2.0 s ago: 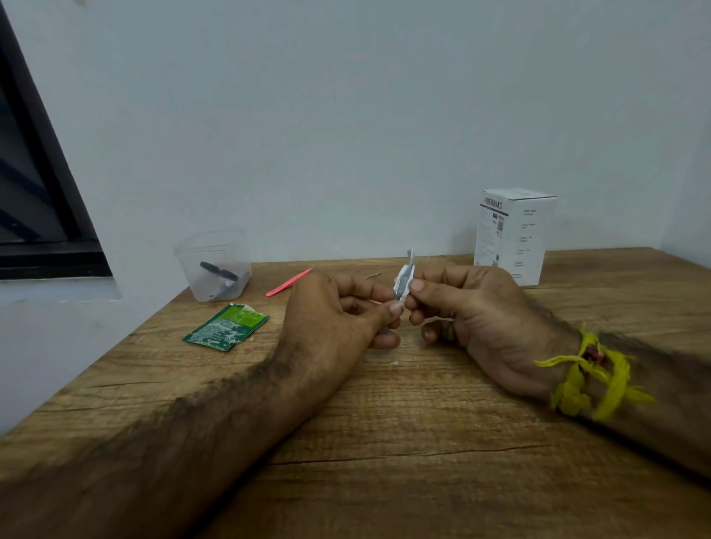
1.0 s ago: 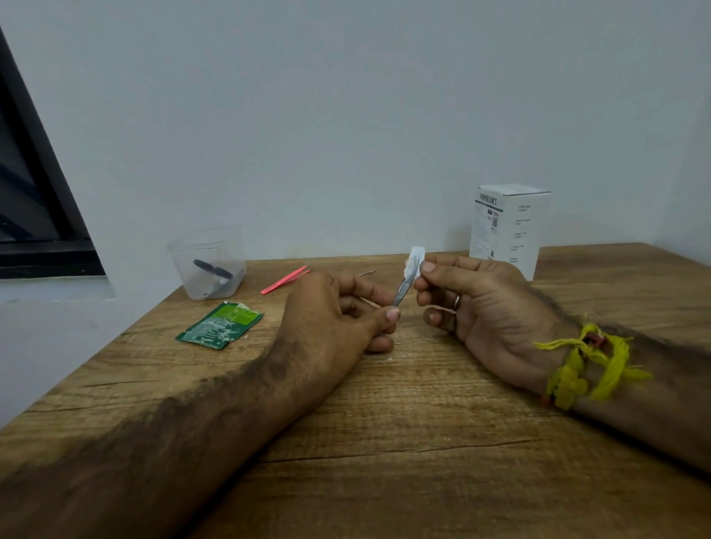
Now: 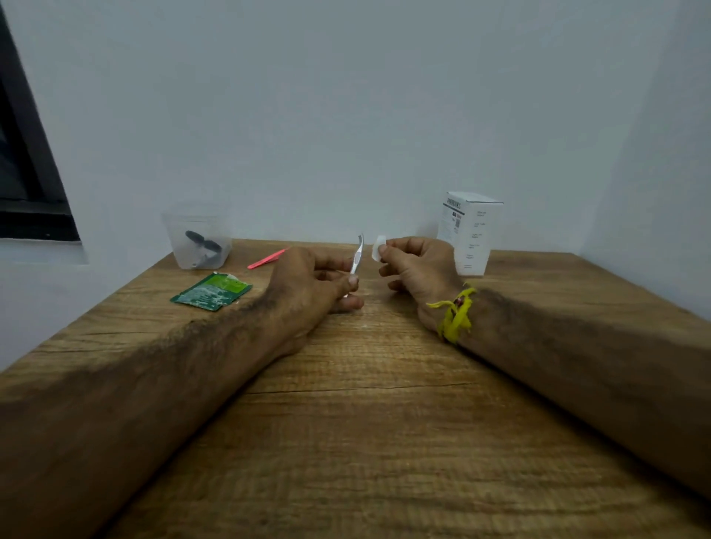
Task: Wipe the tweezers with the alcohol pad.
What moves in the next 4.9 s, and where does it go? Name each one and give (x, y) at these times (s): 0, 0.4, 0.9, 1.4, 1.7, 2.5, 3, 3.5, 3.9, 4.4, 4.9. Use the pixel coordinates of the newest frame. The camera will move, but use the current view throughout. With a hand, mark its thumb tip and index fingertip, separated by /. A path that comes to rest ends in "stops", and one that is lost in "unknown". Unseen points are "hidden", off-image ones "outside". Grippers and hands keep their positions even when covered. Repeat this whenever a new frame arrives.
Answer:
silver metal tweezers: (355, 263) (353, 269) (354, 260) (335, 262) (334, 260) (266, 191) (184, 169) hidden hidden hidden hidden
white alcohol pad: (379, 248) (350, 246) (346, 265) (333, 298) (357, 256) (333, 251) (329, 255) (343, 243) (367, 235) stops
left hand: (358, 286)/(357, 271) (358, 287)/(353, 274) (349, 290)/(354, 265) (335, 255)/(338, 262) (338, 258)/(334, 261) (248, 199)/(257, 198) (158, 187)/(178, 189) (211, 185)/(192, 186) (337, 265)/(325, 263) (332, 258)/(323, 251) (329, 257)/(325, 254)
right hand: (382, 243)/(382, 246) (360, 253)/(354, 249) (358, 267)/(349, 262) (347, 299)/(339, 292) (362, 260)/(361, 259) (342, 254)/(338, 254) (336, 257)/(333, 258) (346, 244)/(343, 246) (371, 236)/(366, 235) stops

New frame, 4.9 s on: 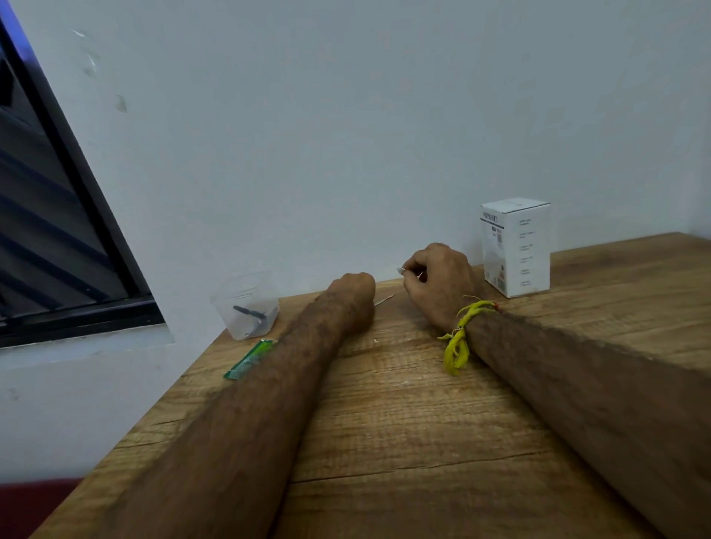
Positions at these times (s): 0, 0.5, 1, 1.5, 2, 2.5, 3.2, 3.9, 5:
white alcohol pad: (401, 271) (404, 269) (404, 269) (404, 269) (405, 270) (405, 269) (375, 278) (366, 299) (367, 291)
thin metal eyebrow razor: (383, 300) (383, 300) (378, 303) (379, 301) (380, 299) (355, 295) (389, 301) (395, 306) (406, 313)
left hand: (369, 301)/(364, 298) (367, 305)/(358, 311) (371, 312)/(349, 302) (372, 307)/(357, 295) (371, 300)/(367, 306) (345, 309)/(353, 305) (376, 323)/(369, 318) (387, 331)/(378, 326) (394, 341)/(383, 333)
right hand: (405, 268)/(403, 268) (409, 269)/(405, 270) (409, 269)/(405, 270) (410, 270)/(405, 269) (409, 268)/(406, 269) (410, 270)/(405, 271) (381, 278)/(378, 280) (378, 298)/(377, 298) (380, 294)/(374, 289)

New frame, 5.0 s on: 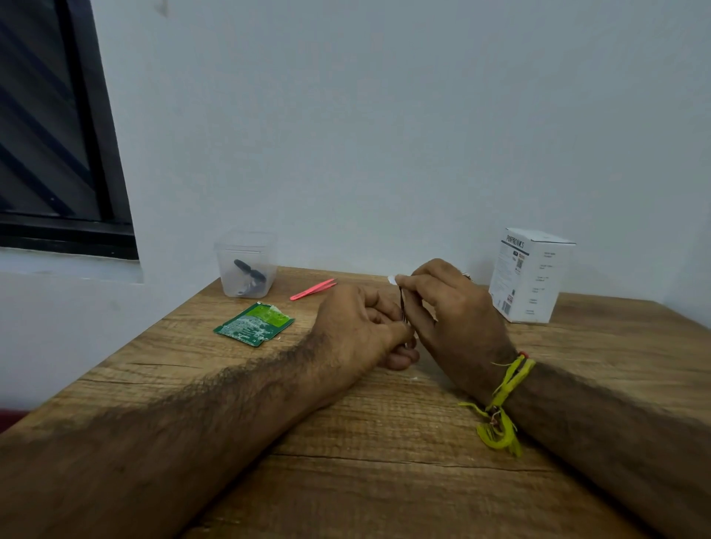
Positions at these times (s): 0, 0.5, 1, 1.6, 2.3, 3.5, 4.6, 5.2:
white alcohol pad: (393, 280) (390, 286) (391, 291) (395, 286) (390, 291) (388, 299) (380, 330) (377, 333)
thin metal eyebrow razor: (404, 313) (400, 311) (400, 313) (402, 313) (400, 313) (393, 308) (378, 309) (372, 307)
left hand: (408, 335)/(400, 325) (404, 334)/(399, 326) (401, 339)/(399, 327) (405, 341)/(397, 327) (401, 337)/(396, 325) (399, 333)/(390, 294) (384, 297)/(380, 298) (374, 289)/(370, 294)
right hand: (407, 286)/(401, 279) (404, 295)/(397, 285) (404, 298)/(395, 289) (406, 296)/(397, 288) (400, 301)/(391, 294) (397, 310)/(387, 303) (392, 339)/(381, 328) (388, 349)/(379, 337)

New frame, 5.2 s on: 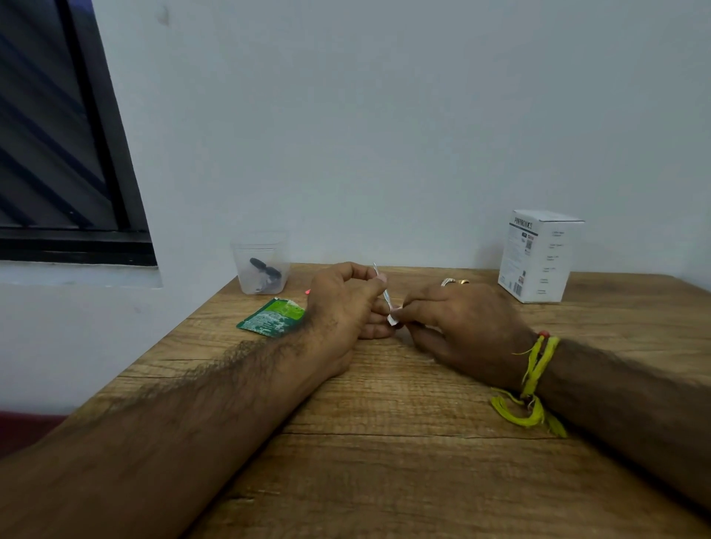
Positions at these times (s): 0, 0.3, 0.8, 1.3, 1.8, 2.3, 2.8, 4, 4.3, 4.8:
white alcohol pad: (392, 319) (394, 313) (416, 271) (408, 275) (408, 273) (408, 272) (403, 285) (401, 301) (398, 304) (391, 317)
thin metal eyebrow razor: (386, 295) (385, 289) (399, 297) (412, 294) (415, 295) (417, 295) (409, 296) (402, 290) (398, 291) (396, 290)
left hand: (387, 277)/(383, 282) (386, 273)/(382, 275) (395, 291)/(410, 290) (413, 293)/(416, 292) (410, 313)/(414, 301) (413, 315)/(414, 304) (409, 309)/(412, 288) (409, 328)/(404, 278) (396, 281)/(399, 280) (392, 283)/(388, 283)
right hand: (404, 334)/(395, 323) (410, 309)/(399, 303) (427, 279)/(420, 271) (421, 281)/(416, 278) (422, 281)/(418, 278) (423, 281)/(418, 279) (417, 288)/(411, 288) (411, 306)/(403, 302) (409, 312)/(401, 307) (404, 325)/(396, 319)

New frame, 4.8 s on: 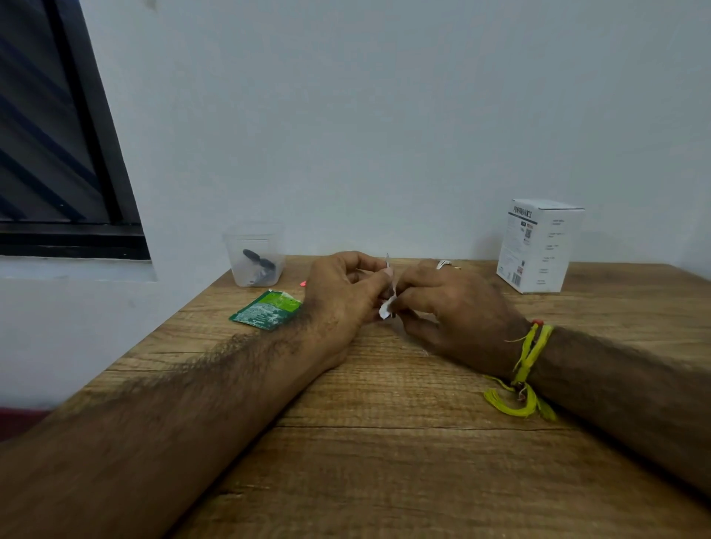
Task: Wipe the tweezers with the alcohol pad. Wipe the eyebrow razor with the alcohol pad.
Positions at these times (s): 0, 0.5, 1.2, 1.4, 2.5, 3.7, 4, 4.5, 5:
white alcohol pad: (387, 308) (384, 311) (412, 268) (407, 271) (411, 267) (397, 266) (393, 264) (392, 262) (398, 261)
thin metal eyebrow razor: (392, 281) (381, 276) (393, 273) (411, 276) (408, 284) (348, 248) (254, 202) hidden hidden
left hand: (388, 273)/(384, 273) (379, 267)/(376, 269) (394, 269)/(393, 262) (406, 294)/(397, 257) (405, 307)/(389, 260) (324, 243)/(333, 230) (239, 202)/(233, 179) (279, 200)/(274, 182) (327, 272)/(324, 267)
right hand: (401, 316)/(392, 310) (399, 324)/(391, 320) (420, 271)/(417, 269) (407, 283)/(405, 281) (415, 272)/(411, 271) (394, 260)/(399, 266) (395, 259)/(396, 263) (398, 259)/(396, 261) (403, 256)/(401, 259)

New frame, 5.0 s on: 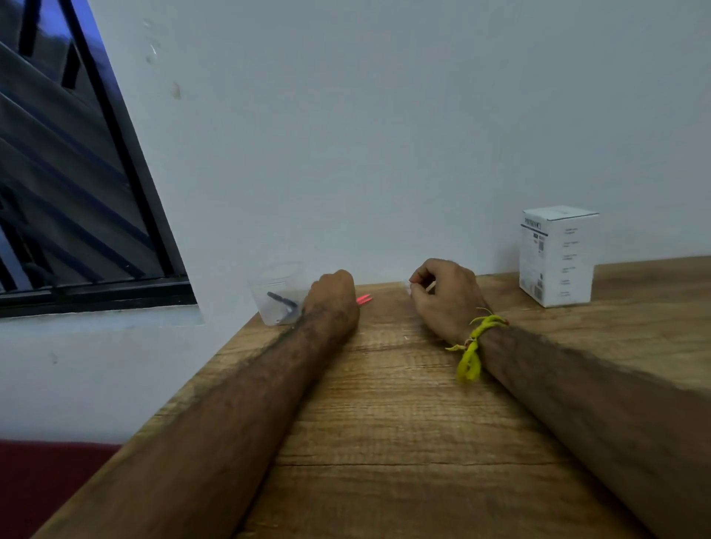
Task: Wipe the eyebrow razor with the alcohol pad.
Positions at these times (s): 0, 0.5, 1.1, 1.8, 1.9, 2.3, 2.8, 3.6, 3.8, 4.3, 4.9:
white alcohol pad: (409, 288) (414, 280) (410, 267) (397, 274) (394, 273) (385, 286) (384, 286) (398, 268) (384, 285) (384, 290) (382, 297)
pink tweezers: (361, 300) (385, 304) (388, 308) (389, 308) (389, 308) (392, 313) stops
left hand: (345, 303)/(343, 299) (391, 314)/(377, 298) (396, 320)/(388, 309) (401, 320)/(391, 304) (401, 321)/(393, 304) (406, 327)/(396, 307) (405, 328)/(396, 309) (405, 331)/(393, 303) (405, 335)/(399, 302) (405, 334)/(398, 306) (403, 338)/(401, 313)
right hand: (413, 283)/(412, 286) (420, 277)/(419, 281) (415, 268)/(414, 269) (408, 277)/(404, 276) (401, 281)/(399, 279) (393, 294)/(388, 291) (396, 288)/(390, 286) (412, 274)/(406, 273) (394, 292)/(394, 291) (395, 294)/(393, 294) (396, 302)/(393, 301)

